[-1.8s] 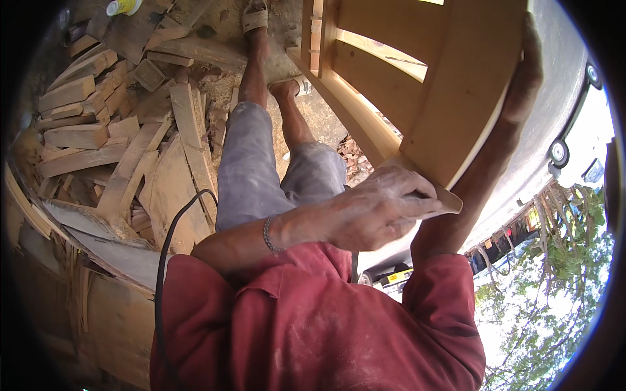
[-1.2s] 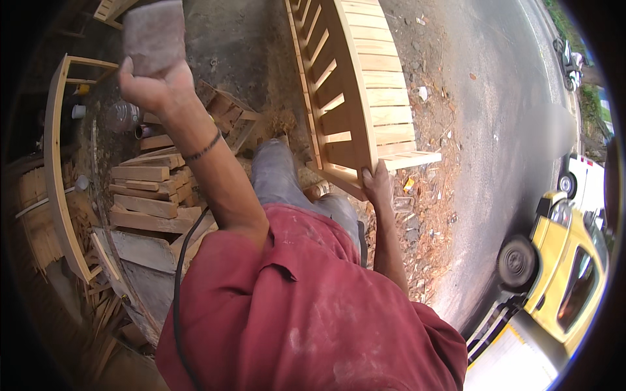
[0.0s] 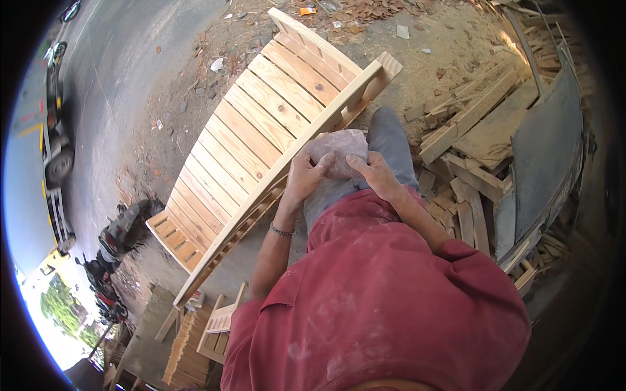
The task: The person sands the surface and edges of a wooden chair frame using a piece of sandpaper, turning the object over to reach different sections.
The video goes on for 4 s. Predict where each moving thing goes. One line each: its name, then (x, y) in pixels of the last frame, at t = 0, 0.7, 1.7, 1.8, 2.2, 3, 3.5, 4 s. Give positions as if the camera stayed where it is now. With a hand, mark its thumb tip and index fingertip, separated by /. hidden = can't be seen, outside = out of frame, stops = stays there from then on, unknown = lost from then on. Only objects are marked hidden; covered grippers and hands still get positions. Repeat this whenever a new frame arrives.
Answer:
folded piece of sandpaper: (337, 152) (369, 112) hidden hidden hidden hidden (367, 114) (364, 99)
left hand: (333, 154)/(329, 142) (316, 129)/(305, 118) (302, 149)/(290, 132) (303, 150)/(292, 131) (302, 153)/(293, 137) (300, 153)/(294, 134) (304, 151)/(298, 134) (310, 145)/(295, 124)
right hand: (352, 158)/(342, 158) (370, 118)/(371, 106) (364, 107)/(363, 103) (366, 112)/(366, 110) (366, 110)/(365, 103) (364, 107)/(365, 106) (366, 116)/(366, 110) (364, 108)/(362, 101)

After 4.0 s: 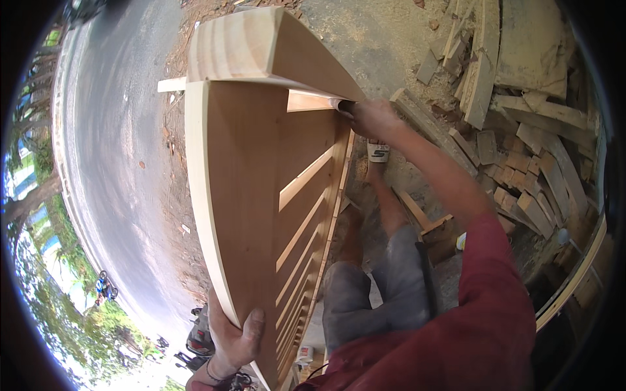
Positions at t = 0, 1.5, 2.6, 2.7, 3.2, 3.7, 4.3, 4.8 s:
folded piece of sandpaper: (343, 107) (349, 119) (344, 109) (347, 122) (340, 106) (353, 116) (374, 146) (374, 261)
left hand: (261, 312)/(232, 274) (253, 313)/(221, 277) (257, 320)/(229, 272) (256, 317)/(230, 273) (260, 316)/(231, 272) (262, 313)/(235, 276) (275, 328)/(232, 294) (380, 141)/(344, 120)
right hand: (352, 121)/(344, 112) (355, 134)/(344, 116) (362, 128)/(346, 115) (363, 132)/(349, 118) (351, 117)/(334, 105) (365, 119)/(349, 112) (384, 151)/(370, 141) (374, 266)/(374, 259)

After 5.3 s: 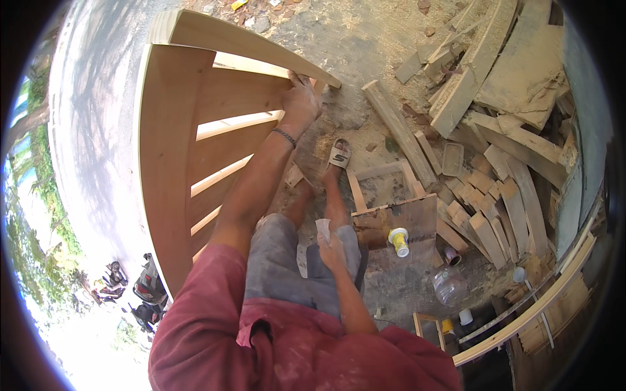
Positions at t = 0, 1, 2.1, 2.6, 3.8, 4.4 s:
folded piece of sandpaper: (323, 230) (315, 229) (322, 236) (295, 132) (290, 122) (288, 113)
left hand: (312, 97)/(298, 71) (288, 92)/(286, 90) (309, 122)/(288, 100) (242, 260)/(239, 249) (179, 258)/(150, 232) (176, 261)/(157, 234)
right hand: (319, 233)/(325, 234) (313, 231)/(315, 227) (320, 240)/(322, 242) (305, 142)/(292, 125) (302, 130)/(285, 120) (299, 123)/(284, 111)

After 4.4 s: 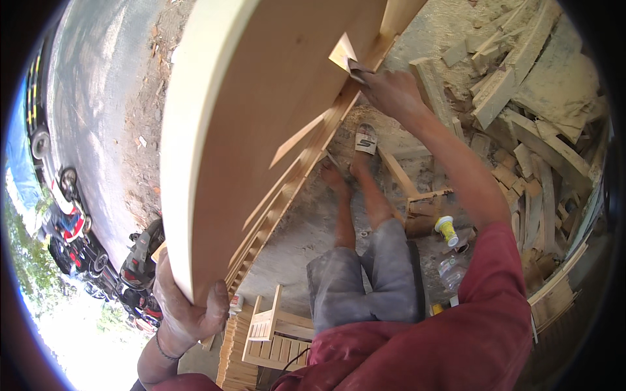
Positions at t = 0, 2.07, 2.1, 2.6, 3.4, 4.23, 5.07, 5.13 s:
folded piece of sandpaper: (356, 71) (350, 67) (350, 69) (359, 73) (366, 83) (350, 71) (347, 67) (352, 70)
right hand: (369, 86)/(350, 68) (360, 84)/(347, 61) (363, 88)/(350, 65) (371, 94)/(362, 76) (373, 100)/(362, 72) (360, 87)/(347, 64) (358, 79)/(342, 59) (365, 85)/(351, 64)

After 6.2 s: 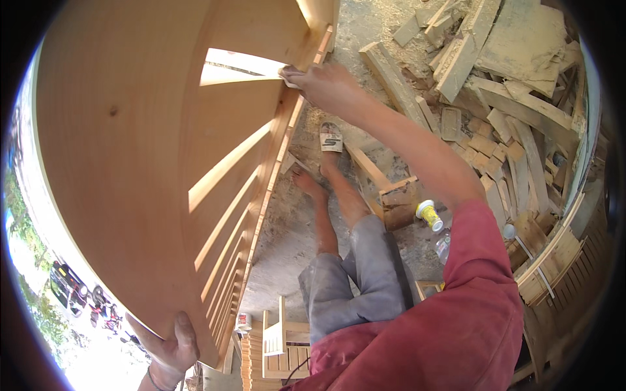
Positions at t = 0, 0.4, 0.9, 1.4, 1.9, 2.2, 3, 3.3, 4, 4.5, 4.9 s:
folded piece of sandpaper: (291, 76) (289, 75) (294, 74) (298, 77) (294, 81) (295, 83) (285, 120) (280, 116) (289, 120) (283, 118) (293, 135)
left hand: (175, 319)/(128, 287) (178, 316)/(138, 287) (180, 317)/(145, 288) (180, 317)/(145, 287) (177, 315)/(148, 290) (179, 312)/(152, 292) (185, 316)/(146, 269) (186, 319)/(142, 269) (184, 305)/(135, 279) (178, 310)/(127, 281) (174, 309)/(126, 283)
right hand: (304, 89)/(287, 73) (295, 84)/(291, 78) (290, 79)/(297, 86) (304, 88)/(296, 85) (311, 89)/(287, 77) (316, 89)/(292, 75) (293, 131)/(275, 115) (295, 128)/(273, 111) (300, 132)/(281, 113) (294, 132)/(275, 114) (310, 141)/(284, 130)

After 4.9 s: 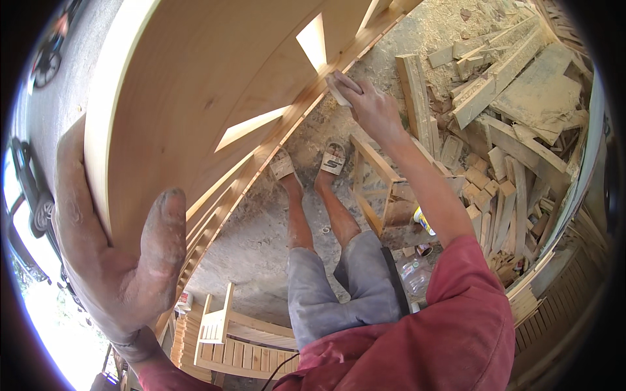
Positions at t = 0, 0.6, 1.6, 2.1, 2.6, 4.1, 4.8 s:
folded piece of sandpaper: (340, 89) (328, 70) (325, 68) (320, 68) (311, 76) hidden (292, 104)
left hand: (151, 194)/(98, 118) (162, 193)/(99, 111) (172, 212)/(116, 109) (159, 191)/(103, 108) (158, 183)/(98, 103) (204, 183)/(170, 108) (198, 167)/(166, 85)
right hand: (352, 102)/(336, 78) (332, 86)/(321, 58) (328, 85)/(316, 60) (332, 78)/(313, 60) (336, 83)/(317, 67) (302, 122)/(287, 102) (305, 117)/(289, 95)

